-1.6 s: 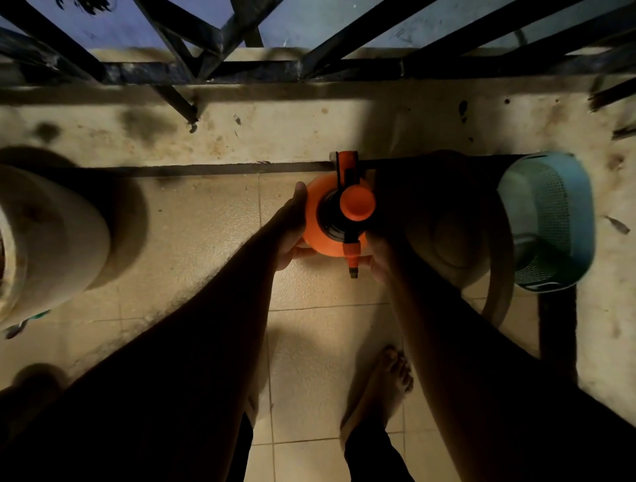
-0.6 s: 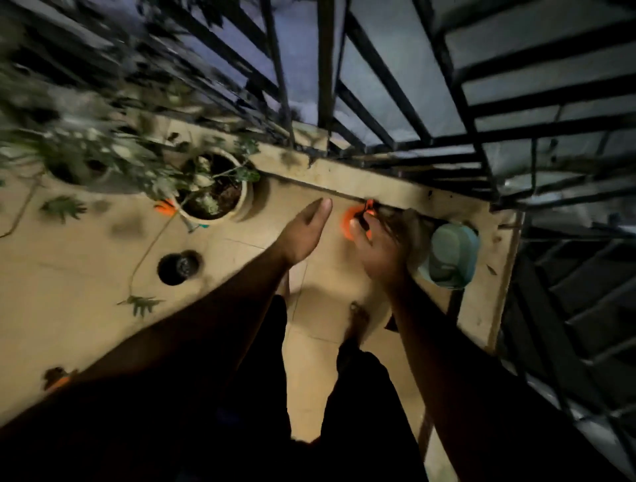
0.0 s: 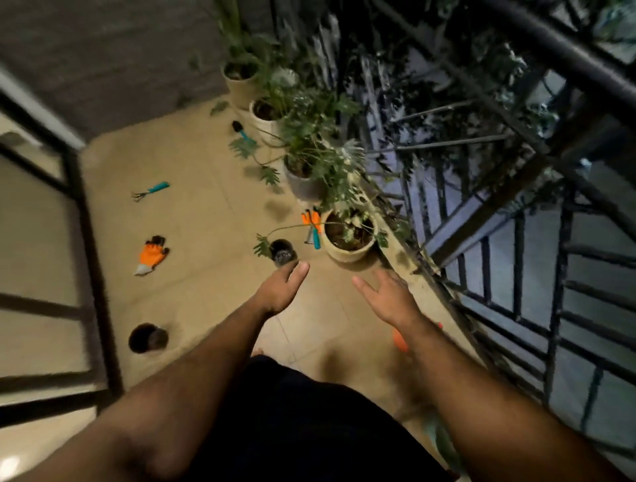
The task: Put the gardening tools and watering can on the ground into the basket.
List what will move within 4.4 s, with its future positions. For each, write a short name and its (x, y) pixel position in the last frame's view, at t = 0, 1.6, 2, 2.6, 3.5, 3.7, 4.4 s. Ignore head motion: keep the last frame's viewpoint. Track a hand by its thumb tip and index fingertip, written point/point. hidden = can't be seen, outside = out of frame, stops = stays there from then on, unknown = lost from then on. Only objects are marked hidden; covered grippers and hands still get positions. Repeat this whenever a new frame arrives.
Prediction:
teal-handled weeder: (314, 233) (314, 233) (318, 237) (324, 244) (219, 235) (188, 248) (133, 227)
left hand: (307, 264)/(299, 260) (270, 196)/(271, 205) unknown
right hand: (356, 279)/(374, 271) (288, 206)/(295, 200) unknown

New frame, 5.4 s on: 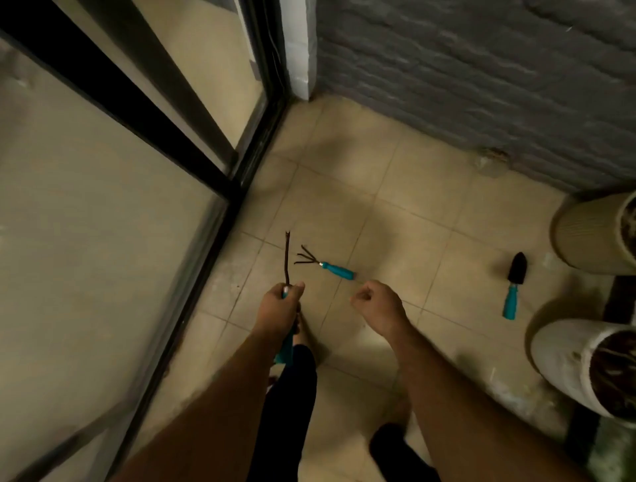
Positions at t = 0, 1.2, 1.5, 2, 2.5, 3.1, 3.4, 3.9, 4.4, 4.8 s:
teal-handled weeder: (286, 295) (330, 271) (392, 253) (483, 264) (478, 269) (485, 256) (607, 246) outside hidden hidden
teal-handled hand rake: (325, 265) (354, 254) (400, 253) (489, 264) (484, 271) (490, 257) (616, 246) outside hidden hidden
teal-handled trowel: (514, 285) (514, 285) (514, 285) (514, 285) (513, 285) (508, 268) (623, 247) outside hidden hidden
left hand: (300, 281)/(301, 294) (339, 263)/(339, 263) (406, 253)/(403, 251) (501, 266)/(493, 260) (490, 276)/(490, 269) (498, 261)/(494, 254) (630, 254)/(618, 245) outside unknown
right hand: (351, 299)/(355, 295) (357, 270)/(356, 271) (405, 271)/(398, 272) (526, 294)/(524, 294) (509, 296)/(521, 299) (507, 280)/(504, 279) outside/(623, 261) outside unknown

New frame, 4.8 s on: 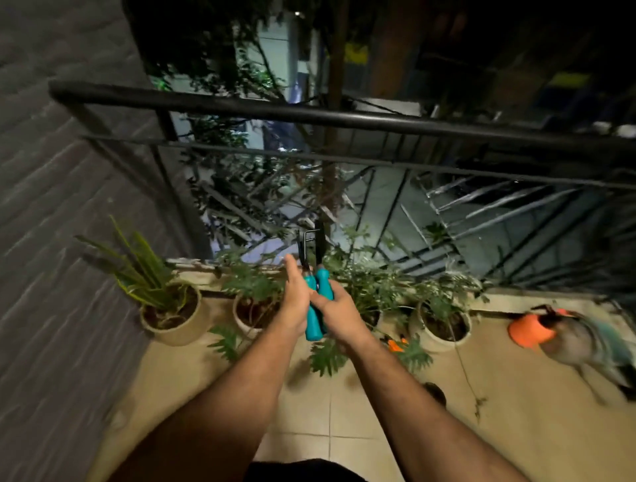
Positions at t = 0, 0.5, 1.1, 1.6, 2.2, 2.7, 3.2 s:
teal-handled weeder: (303, 273) (417, 266) (509, 301) outside outside outside outside
teal-handled hand rake: (311, 283) (427, 281) (515, 320) outside outside outside outside
teal-handled trowel: (322, 268) (448, 278) (542, 325) outside outside outside outside
left hand: (290, 253)/(323, 275) (429, 270)/(436, 286) (508, 311)/(515, 330) outside outside outside outside
right hand: (304, 291)/(306, 287) (415, 294)/(421, 282) (496, 322)/(507, 319) outside outside outside outside

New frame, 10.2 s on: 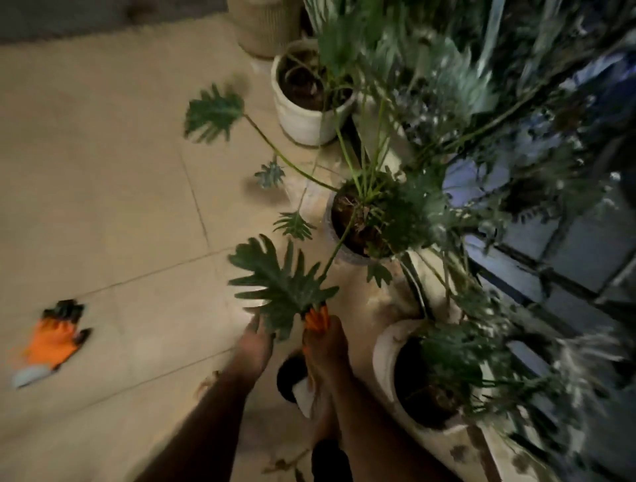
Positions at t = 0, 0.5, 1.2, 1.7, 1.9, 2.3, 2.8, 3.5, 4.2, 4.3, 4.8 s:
orange gardening glove: (315, 333) (163, 359) (48, 338) (106, 327) (124, 328) (121, 325) (65, 280) hidden hidden hidden hidden
orange gardening glove: (52, 343) (52, 343) (52, 343) (52, 343) (52, 343) (57, 332) outside hidden hidden hidden hidden
left hand: (272, 310)/(270, 317) outside/(15, 344) outside outside/(4, 328) outside/(20, 331) (2, 328)/(47, 327) outside unknown
right hand: (307, 326)/(315, 320) (80, 380)/(82, 371) outside (23, 333)/(45, 329) (53, 331)/(77, 327) (36, 329)/(72, 319) outside unknown

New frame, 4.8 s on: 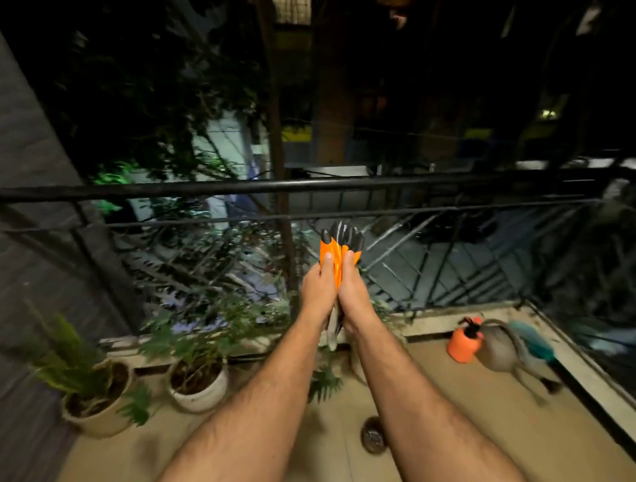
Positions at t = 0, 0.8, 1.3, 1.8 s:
orange gardening glove: (348, 260) outside outside outside
orange gardening glove: (332, 260) outside outside outside
left hand: (329, 252)/(341, 272) outside outside outside
right hand: (345, 250)/(318, 269) outside outside outside

